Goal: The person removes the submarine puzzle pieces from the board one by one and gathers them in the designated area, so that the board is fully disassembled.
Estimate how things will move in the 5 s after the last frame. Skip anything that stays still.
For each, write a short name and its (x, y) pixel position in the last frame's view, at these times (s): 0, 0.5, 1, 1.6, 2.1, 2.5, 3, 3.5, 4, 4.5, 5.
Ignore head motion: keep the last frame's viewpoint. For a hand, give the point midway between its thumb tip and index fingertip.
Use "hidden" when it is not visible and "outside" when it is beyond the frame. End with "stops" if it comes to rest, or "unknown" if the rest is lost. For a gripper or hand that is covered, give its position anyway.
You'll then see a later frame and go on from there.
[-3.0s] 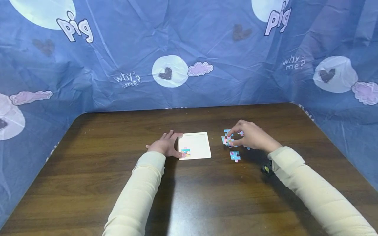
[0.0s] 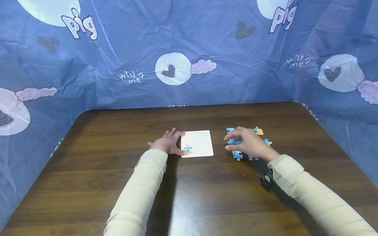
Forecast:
blue and orange corner puzzle piece: (188, 150) (188, 150) (188, 150) (188, 150) (188, 150) (189, 149) (197, 148) stops
right hand: (222, 143) (206, 144) (193, 146) (188, 149) (188, 149) (189, 148) (196, 147) stops

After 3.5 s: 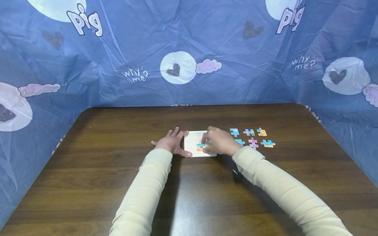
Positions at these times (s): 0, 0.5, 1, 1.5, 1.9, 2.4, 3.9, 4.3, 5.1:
blue and orange corner puzzle piece: (201, 147) (202, 147) (201, 147) (201, 147) (202, 147) (204, 147) (246, 138) (261, 144) (272, 156)
right hand: (201, 147) (200, 147) (201, 147) (201, 148) (202, 148) (203, 147) (243, 138) (258, 144) (268, 155)

